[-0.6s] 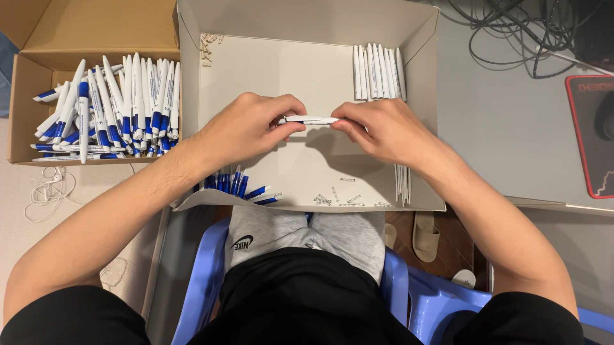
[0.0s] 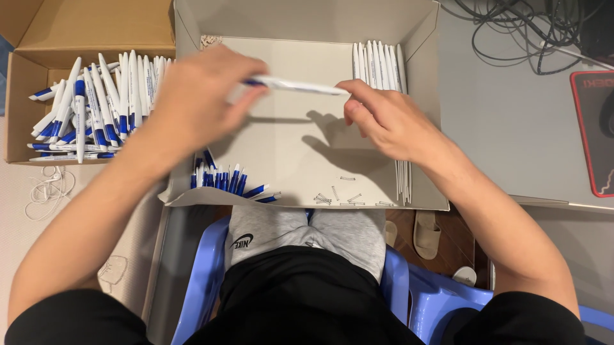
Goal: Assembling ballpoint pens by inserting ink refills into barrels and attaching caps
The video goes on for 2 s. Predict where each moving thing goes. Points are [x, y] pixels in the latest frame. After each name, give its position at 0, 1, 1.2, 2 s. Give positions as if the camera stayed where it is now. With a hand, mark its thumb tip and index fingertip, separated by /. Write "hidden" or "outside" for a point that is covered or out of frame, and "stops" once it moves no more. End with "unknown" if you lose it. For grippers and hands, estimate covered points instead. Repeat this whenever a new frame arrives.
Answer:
white ballpoint pen with blue grip: [294, 86] [153, 89] stops
left hand: [266, 89]/[265, 73] [154, 112]/[135, 106] [156, 90]/[135, 85] [320, 151]/[319, 140]
right hand: [350, 103]/[336, 100] [358, 137]/[376, 146] [347, 174]/[358, 169] [343, 141]/[347, 139]

